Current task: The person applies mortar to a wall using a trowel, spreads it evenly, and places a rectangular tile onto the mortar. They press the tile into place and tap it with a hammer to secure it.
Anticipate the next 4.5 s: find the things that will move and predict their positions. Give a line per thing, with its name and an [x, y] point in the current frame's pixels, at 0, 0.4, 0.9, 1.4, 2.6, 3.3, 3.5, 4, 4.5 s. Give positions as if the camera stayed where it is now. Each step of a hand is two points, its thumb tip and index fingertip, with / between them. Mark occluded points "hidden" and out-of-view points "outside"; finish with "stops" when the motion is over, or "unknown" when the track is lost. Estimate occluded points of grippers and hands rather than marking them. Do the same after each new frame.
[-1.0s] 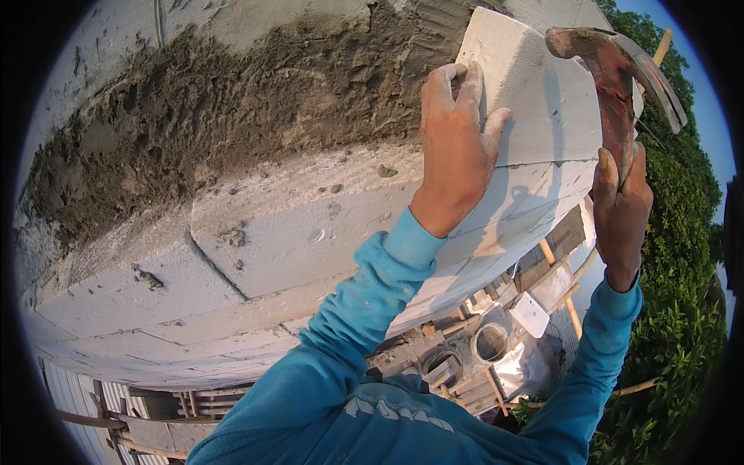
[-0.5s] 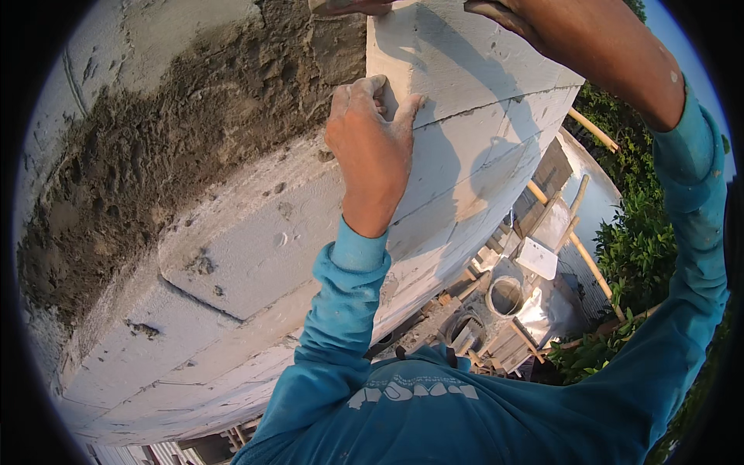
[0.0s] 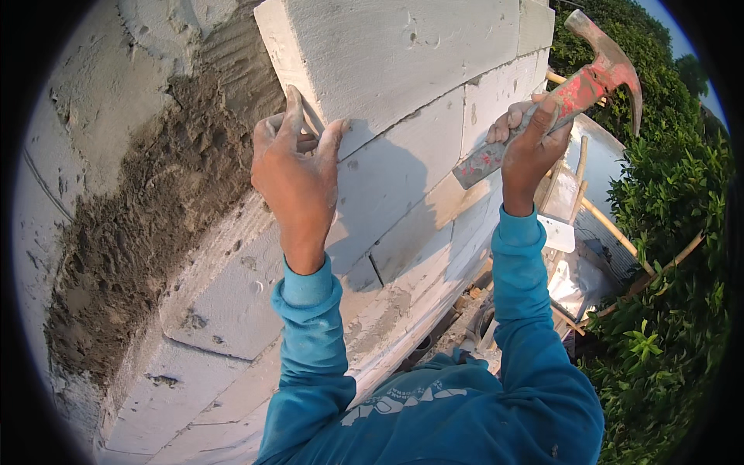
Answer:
red claw hammer: [570, 99] [500, 108] [471, 96] [468, 110] [505, 380] [501, 307] [499, 306] [501, 313] [501, 313]
left hand: [338, 132]/[295, 97] [328, 130]/[297, 114] [321, 130]/[289, 110] [341, 134]/[294, 102] [443, 290]/[443, 268] [407, 385]/[402, 375] [411, 381]/[408, 372] [421, 369]/[415, 364] [428, 361]/[426, 353]
right hand: [547, 99]/[537, 96] [465, 120]/[462, 121] [449, 117]/[451, 121] [450, 126]/[448, 127] [498, 394]/[509, 394] [504, 314]/[509, 309] [502, 312]/[505, 306] [510, 313]/[511, 308] [487, 348]/[499, 354]

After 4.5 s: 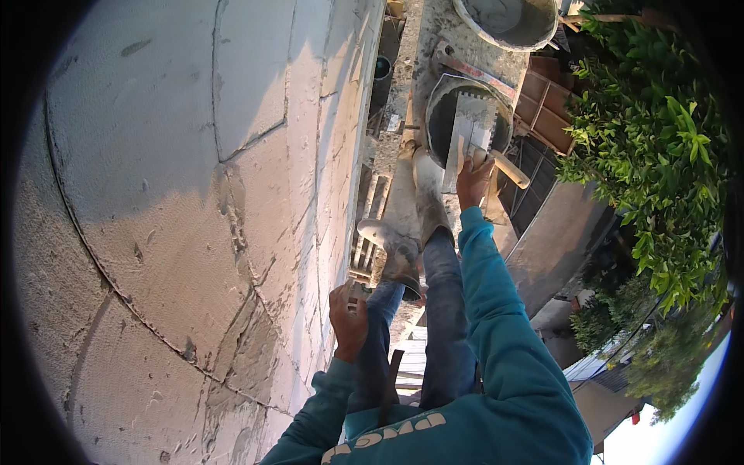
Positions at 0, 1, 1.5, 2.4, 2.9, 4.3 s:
rectangular notched trowel: [470, 137] [392, 212] [396, 212] [372, 173] [367, 181] [392, 112]
wooden-handled mortar trowel: [501, 162] [488, 151] [481, 168] [512, 131] [495, 162] [469, 143]
left hand: [361, 298]/[350, 281] [383, 259]/[376, 231] [385, 254]/[377, 229] [367, 216]/[363, 196] [367, 219]/[362, 197] [404, 155]/[401, 138]
right hand: [465, 158]/[492, 160] [498, 165]/[516, 156] [477, 209]/[494, 196] [510, 160]/[521, 156] [518, 197]/[518, 176] [486, 163]/[463, 162]

